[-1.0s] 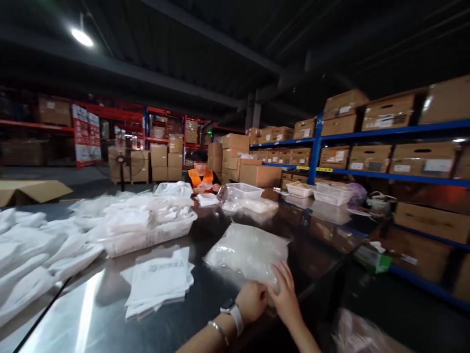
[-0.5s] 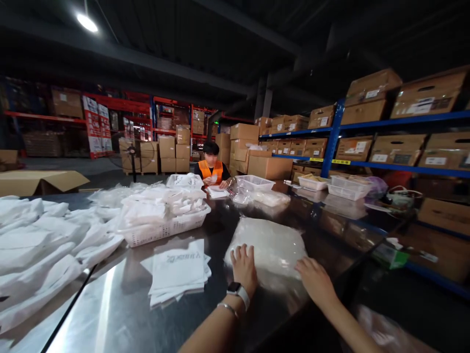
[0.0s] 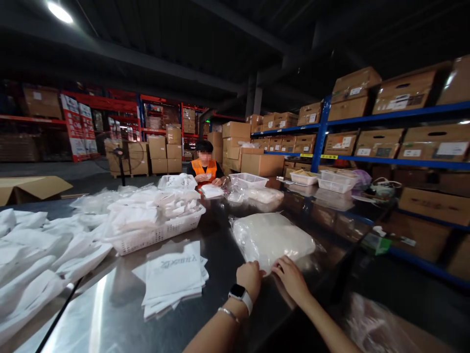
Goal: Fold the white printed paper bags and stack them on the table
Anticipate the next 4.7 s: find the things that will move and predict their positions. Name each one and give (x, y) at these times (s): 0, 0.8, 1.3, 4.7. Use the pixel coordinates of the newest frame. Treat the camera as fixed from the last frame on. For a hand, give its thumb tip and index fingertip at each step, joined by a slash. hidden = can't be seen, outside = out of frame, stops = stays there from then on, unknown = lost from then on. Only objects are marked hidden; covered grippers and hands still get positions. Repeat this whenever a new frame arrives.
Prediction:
left hand: (262, 271)/(258, 271) (271, 285)/(270, 293) (265, 266)/(266, 274) (239, 247)/(238, 235)
right hand: (273, 267)/(271, 268) (290, 262)/(288, 266) (295, 257)/(292, 262) (231, 217)/(231, 209)

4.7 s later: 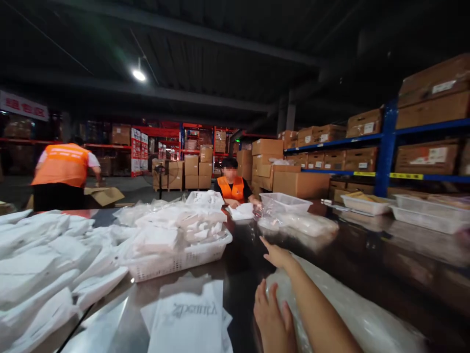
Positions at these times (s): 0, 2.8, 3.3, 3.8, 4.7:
left hand: (275, 304)/(272, 284) (269, 293)/(258, 280) (267, 294)/(267, 290) (269, 294)/(269, 291) (228, 271)/(237, 271)

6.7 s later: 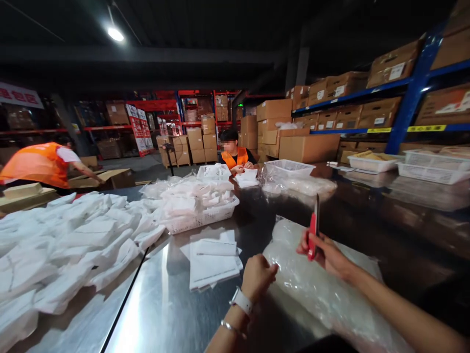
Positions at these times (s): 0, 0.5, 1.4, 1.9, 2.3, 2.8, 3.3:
red and black utility knife: (314, 229) (313, 275) (322, 281) (317, 281) (317, 279) (318, 281) (318, 283)
left hand: (278, 265)/(272, 269) (278, 272)/(283, 277) (291, 286)/(288, 291) (292, 284)/(290, 293) (288, 279)/(285, 287) (293, 280)/(286, 291) (295, 285)/(290, 291)
right hand: (303, 232)/(303, 234) (289, 263)/(287, 264) (288, 258)/(293, 268) (295, 275)/(306, 283) (295, 275)/(305, 283) (295, 275)/(306, 283) (293, 275)/(308, 287)

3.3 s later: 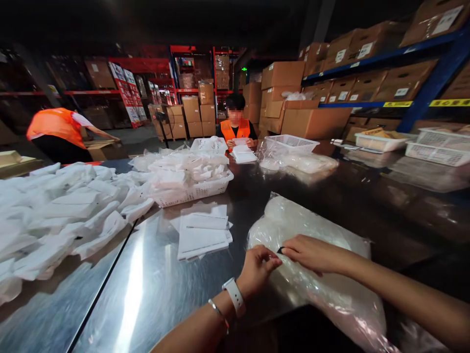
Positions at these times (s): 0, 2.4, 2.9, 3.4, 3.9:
clear plastic pack of translucent bags: (314, 265) (293, 248) (306, 260) (299, 255) (292, 249)
red and black utility knife: (307, 259) (294, 242) (300, 250) (292, 240) hidden
left hand: (283, 260)/(277, 264) (282, 267)/(280, 255) (287, 295)/(291, 290) (289, 276)/(291, 272) (279, 249)/(272, 254)
right hand: (283, 250)/(297, 262) (276, 229)/(284, 246) (277, 230)/(286, 246) (273, 219)/(277, 234) unknown

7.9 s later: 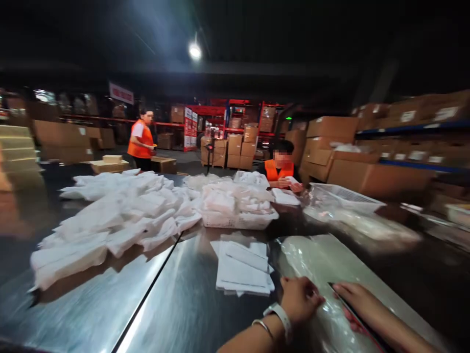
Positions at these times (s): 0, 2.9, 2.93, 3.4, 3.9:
left hand: (328, 298)/(322, 299) (317, 293)/(315, 299) stops

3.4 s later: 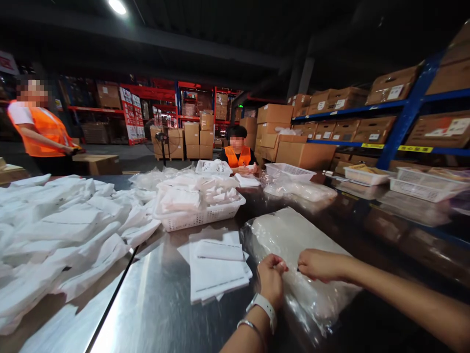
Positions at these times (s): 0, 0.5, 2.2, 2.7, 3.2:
clear plastic pack of translucent bags: (301, 260) (301, 259) (296, 226) (301, 225) (301, 225)
red and black utility knife: (316, 272) hidden hidden (336, 284) (282, 241)
left hand: (284, 265)/(285, 268) (286, 265)/(286, 270) (285, 278)/(288, 276) stops

